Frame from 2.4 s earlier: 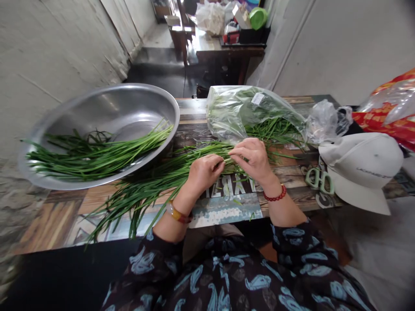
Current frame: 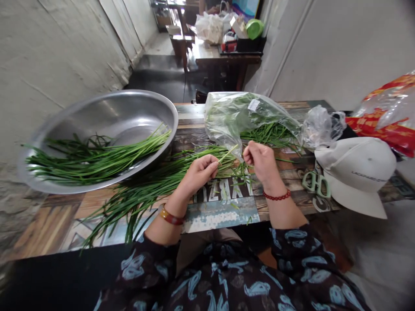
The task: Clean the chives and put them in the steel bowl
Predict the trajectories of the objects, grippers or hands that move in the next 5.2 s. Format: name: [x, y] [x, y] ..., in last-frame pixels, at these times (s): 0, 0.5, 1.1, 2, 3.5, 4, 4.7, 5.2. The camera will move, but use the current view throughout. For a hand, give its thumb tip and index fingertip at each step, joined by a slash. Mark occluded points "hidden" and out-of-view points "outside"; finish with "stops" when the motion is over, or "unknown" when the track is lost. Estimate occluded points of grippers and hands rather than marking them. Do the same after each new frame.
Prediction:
small bunch of green chives: [209, 168] [215, 169] [207, 172] [208, 171] [190, 163] [202, 165] stops
left hand: [222, 163]/[218, 169] [225, 165]/[221, 172] [221, 168]/[220, 174] [220, 164]/[218, 171] [204, 154]/[204, 158] [216, 166]/[214, 166] [214, 163]/[215, 165] [214, 161]/[214, 164]
right hand: [250, 142]/[246, 155] [227, 160]/[228, 161] [230, 163]/[232, 162] [237, 151]/[234, 154] [218, 172]/[216, 172] [224, 161]/[223, 162] [228, 156]/[232, 141] [258, 150]/[255, 135]

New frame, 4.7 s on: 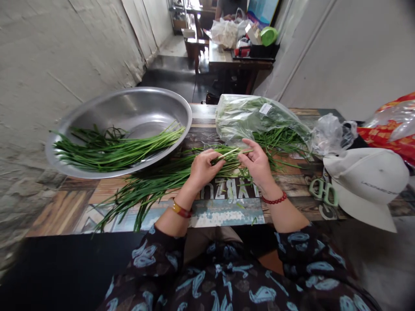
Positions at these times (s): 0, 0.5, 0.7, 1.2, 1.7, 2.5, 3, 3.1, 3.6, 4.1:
right hand: [238, 155]/[242, 141] [267, 151]/[266, 136] [266, 148]/[259, 144] [246, 152]/[244, 155] [274, 141]/[269, 148] [245, 153]/[244, 157] [235, 161]/[235, 163] [235, 158]/[234, 161] [259, 144]/[258, 151] [235, 158]/[235, 157]

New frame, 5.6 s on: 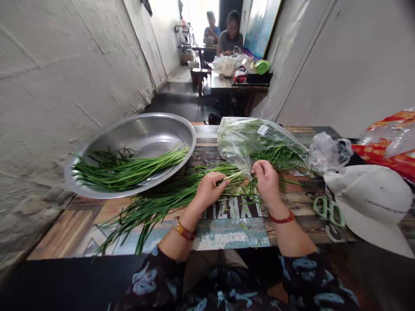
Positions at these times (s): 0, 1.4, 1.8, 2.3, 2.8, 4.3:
right hand: [256, 165]/[254, 168] [262, 162]/[258, 172] [241, 172]/[239, 174] [238, 175]/[235, 174] [237, 177]/[237, 180] [236, 176]/[235, 174]

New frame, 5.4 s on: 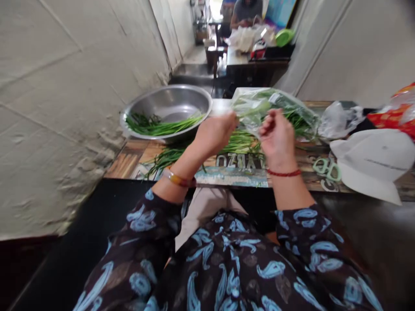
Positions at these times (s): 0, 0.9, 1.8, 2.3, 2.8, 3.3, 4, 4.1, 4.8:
small bunch of green chives: [224, 130] [179, 132] [177, 132] [158, 142] [207, 187] [206, 184] [214, 177] stops
left hand: [233, 120]/[230, 128] [162, 104]/[163, 109] [158, 109]/[155, 114] [145, 116]/[146, 125] [218, 166]/[215, 172] [219, 162]/[216, 167] [229, 155]/[228, 158] [229, 154]/[228, 157] [226, 152]/[225, 155]
right hand: [279, 108]/[269, 116] [246, 160]/[241, 166] [256, 153]/[249, 156] [251, 151]/[246, 144] [233, 177]/[231, 160] [250, 145]/[247, 146] [254, 145]/[249, 145] [246, 146]/[241, 145] [254, 134]/[254, 136]

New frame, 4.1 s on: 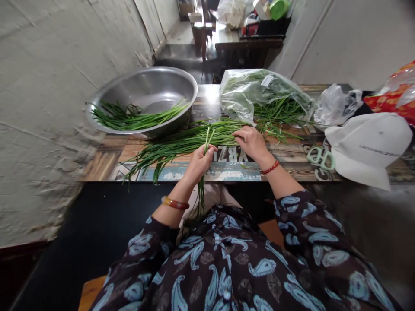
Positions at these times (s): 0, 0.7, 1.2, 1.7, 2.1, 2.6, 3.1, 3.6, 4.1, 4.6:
small bunch of green chives: [202, 173] [200, 172] [204, 156] [206, 158] [202, 157] [187, 161] [196, 162] [193, 163] [193, 163] [197, 163]
left hand: [217, 149]/[217, 151] [214, 147]/[213, 150] [224, 142]/[223, 139] [227, 142]/[224, 151] [225, 143]/[222, 152] [202, 131]/[204, 137] [220, 146]/[217, 152] [211, 145]/[210, 150] [214, 146]/[215, 152] [218, 151]/[216, 155]
right hand: [236, 139]/[232, 137] [244, 125]/[244, 127] [245, 123]/[242, 125] [230, 132]/[230, 134] [241, 128]/[238, 132] [239, 123]/[237, 127] [217, 138]/[219, 137] [258, 115]/[256, 114] [275, 118]/[276, 110] [228, 143]/[225, 145]

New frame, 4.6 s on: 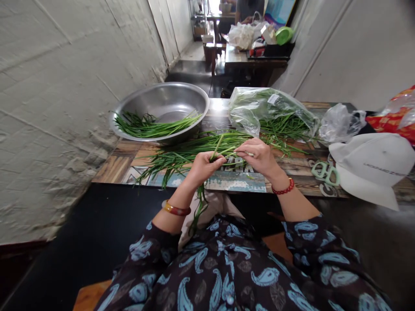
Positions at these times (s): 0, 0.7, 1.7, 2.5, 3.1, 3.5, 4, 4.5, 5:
small bunch of green chives: [206, 170] [209, 171] [211, 171] [208, 173] [208, 172] [207, 173] [209, 172] [201, 171] [197, 173]
left hand: [227, 160]/[224, 164] [229, 158]/[227, 162] [229, 160]/[226, 167] [226, 158]/[222, 169] [226, 156]/[227, 162] [226, 161]/[226, 164] [226, 165]/[226, 169] [220, 159]/[219, 162] [215, 153]/[212, 160]
right hand: [237, 153]/[233, 155] [285, 124]/[278, 126] [236, 153]/[235, 153] [271, 151]/[270, 144] [261, 155]/[254, 151] [261, 150]/[257, 151] [235, 160]/[232, 163] [274, 133]/[265, 145] [246, 135]/[237, 133]

